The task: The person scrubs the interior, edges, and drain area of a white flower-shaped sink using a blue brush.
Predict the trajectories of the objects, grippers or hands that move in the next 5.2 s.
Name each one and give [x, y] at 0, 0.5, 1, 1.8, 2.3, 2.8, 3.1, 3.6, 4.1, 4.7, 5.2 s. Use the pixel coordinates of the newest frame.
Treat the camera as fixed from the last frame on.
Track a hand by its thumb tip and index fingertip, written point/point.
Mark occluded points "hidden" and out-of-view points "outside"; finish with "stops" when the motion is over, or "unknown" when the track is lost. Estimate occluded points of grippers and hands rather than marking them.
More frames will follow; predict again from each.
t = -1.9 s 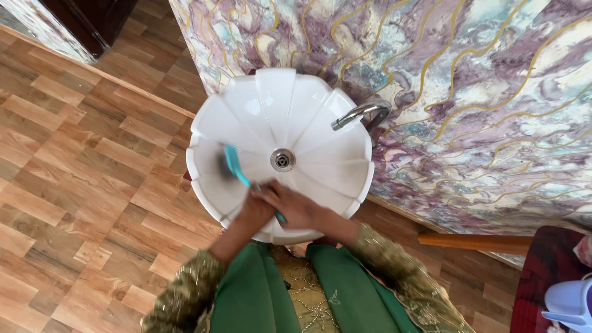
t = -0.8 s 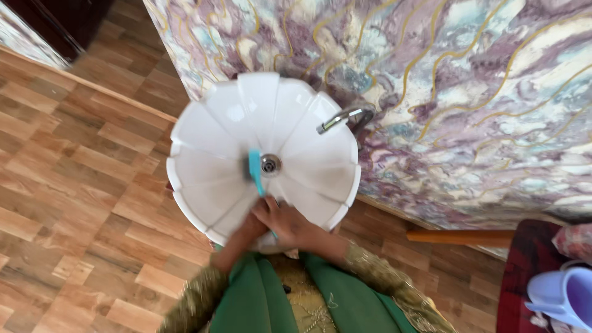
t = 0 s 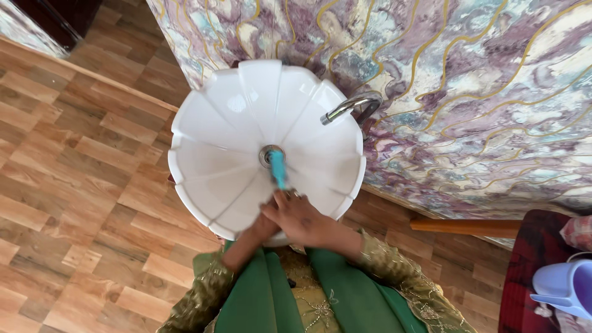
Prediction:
blue scrub brush: [281, 183] [272, 167] [272, 168] [275, 167] [273, 180] [258, 168] [263, 174] [270, 159] [259, 188] [274, 172] [257, 176]
left hand: [291, 215]/[296, 199] [280, 203]/[285, 188] [290, 199]/[293, 184] [277, 199]/[280, 187] [280, 209]/[296, 198] [259, 202]/[265, 198] [262, 211]/[270, 201] [269, 199]/[275, 189] [267, 208]/[273, 198] [288, 204]/[294, 195] [277, 209]/[286, 197]
right hand: [288, 224]/[262, 202] [275, 208]/[252, 188] [286, 208]/[263, 185] [274, 205]/[251, 180] [278, 216]/[257, 185] [249, 211]/[242, 175] [242, 198]/[241, 182] [242, 175]/[248, 167] [249, 187]/[259, 167] [265, 188]/[267, 174] [258, 196]/[257, 176]

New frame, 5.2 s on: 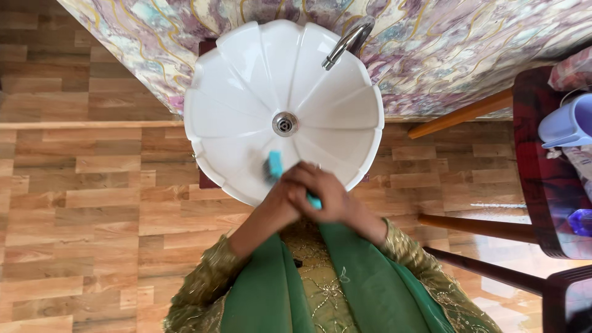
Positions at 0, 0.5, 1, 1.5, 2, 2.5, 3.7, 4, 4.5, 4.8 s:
blue scrub brush: [282, 175] [254, 172] [255, 189] [274, 189] [285, 185] [290, 168] [290, 159] [295, 164] [293, 158] [291, 156]
left hand: [312, 193]/[315, 178] [284, 193]/[285, 184] [280, 220]/[283, 208] [299, 222]/[304, 207] [296, 210]/[298, 191] [297, 203]/[298, 182] [309, 203]/[309, 181] [309, 205]/[312, 187] [307, 210]/[306, 194] [303, 203]/[302, 185]
right hand: [295, 196]/[285, 177] [275, 198]/[264, 175] [275, 232]/[267, 207] [294, 225]/[286, 200] [279, 217]/[269, 202] [286, 200]/[272, 182] [287, 184]/[276, 164] [290, 184]/[280, 165] [288, 178]/[279, 159] [279, 183]/[272, 165]

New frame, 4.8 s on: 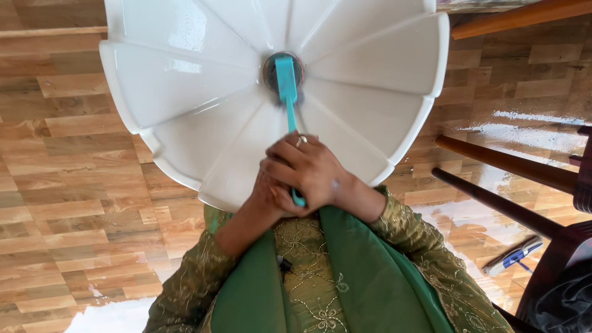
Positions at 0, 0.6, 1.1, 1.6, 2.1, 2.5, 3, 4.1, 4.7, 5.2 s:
blue scrub brush: [291, 122] [294, 144] [293, 134] [304, 144] [299, 128] [298, 123] [260, 119] [246, 81] [280, 95] [284, 78]
left hand: [308, 172]/[307, 146] [311, 180]/[312, 162] [321, 179]/[318, 152] [320, 175]/[316, 154] [321, 175]/[319, 159] [324, 172]/[324, 157] [306, 164]/[306, 155] [285, 127]/[286, 96] [306, 135]/[310, 109] [316, 124]/[316, 112]
right hand: [278, 191]/[266, 165] [286, 205]/[271, 176] [292, 196]/[279, 170] [286, 202]/[276, 179] [296, 183]/[280, 158] [301, 184]/[285, 156] [302, 179]/[297, 142] [262, 154]/[255, 125] [273, 170]/[266, 136] [282, 152]/[276, 118]

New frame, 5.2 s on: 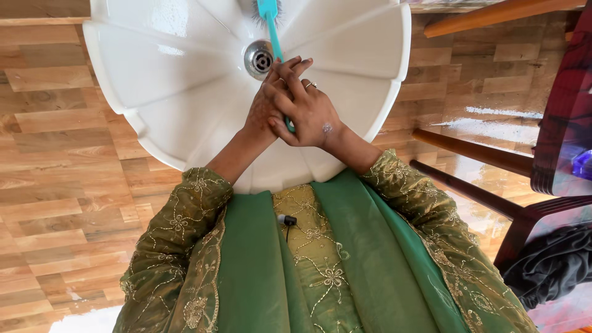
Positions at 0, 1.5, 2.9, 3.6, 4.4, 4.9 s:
blue scrub brush: [277, 49] [279, 41] [318, 84] [284, 81] [267, 116] [283, 128]
left hand: [306, 97]/[306, 87] [308, 93]/[311, 77] [313, 117]/[322, 105] [300, 116]/[301, 104] [299, 139]/[300, 126] [297, 135]/[294, 119]
right hand: [274, 121]/[269, 85] [273, 118]/[270, 84] [274, 146]/[280, 109] [273, 133]/[283, 95] [276, 161]/[262, 143] [268, 147]/[268, 136]

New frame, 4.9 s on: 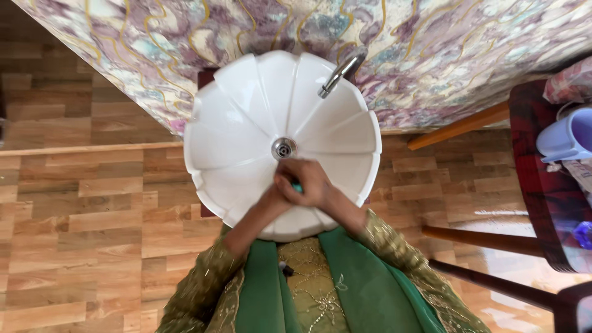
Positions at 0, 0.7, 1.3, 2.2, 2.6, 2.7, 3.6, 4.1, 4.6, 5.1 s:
blue scrub brush: [294, 184] [281, 165] [265, 196] [251, 154] [261, 151] [248, 130] [268, 126] [269, 147] [283, 146] [281, 113]
left hand: [307, 198]/[304, 187] [294, 199]/[293, 189] [296, 209]/[297, 197] [281, 183]/[285, 165] [285, 186]/[290, 166] [286, 172]/[289, 155] [280, 163]/[282, 145] [284, 179]/[287, 163] [292, 178]/[292, 156] [286, 165]/[286, 142]
right hand: [282, 184]/[282, 178] [278, 200]/[268, 186] [281, 209]/[269, 195] [267, 198]/[251, 175] [271, 190]/[258, 173] [272, 179]/[260, 163] [262, 180]/[252, 159] [275, 201]/[260, 181] [271, 189]/[263, 170] [270, 163]/[262, 144]

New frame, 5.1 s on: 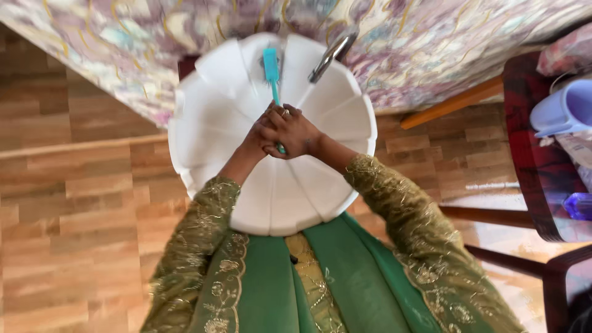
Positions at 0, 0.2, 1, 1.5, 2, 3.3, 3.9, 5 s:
blue scrub brush: [276, 96] [295, 129] [307, 164] [295, 175] [290, 164] [288, 152] [294, 183] [293, 170]
left hand: [283, 151]/[282, 128] [302, 173]/[305, 146] [307, 193]/[313, 179] [301, 200]/[305, 188] [303, 185]/[303, 172] [306, 179]/[306, 170] [308, 203]/[310, 190] [294, 178]/[296, 166]
right hand: [268, 147]/[259, 127] [283, 170]/[278, 150] [291, 193]/[288, 175] [288, 199]/[282, 183] [284, 189]/[276, 172] [287, 180]/[279, 164] [297, 198]/[288, 178] [283, 172]/[276, 156]

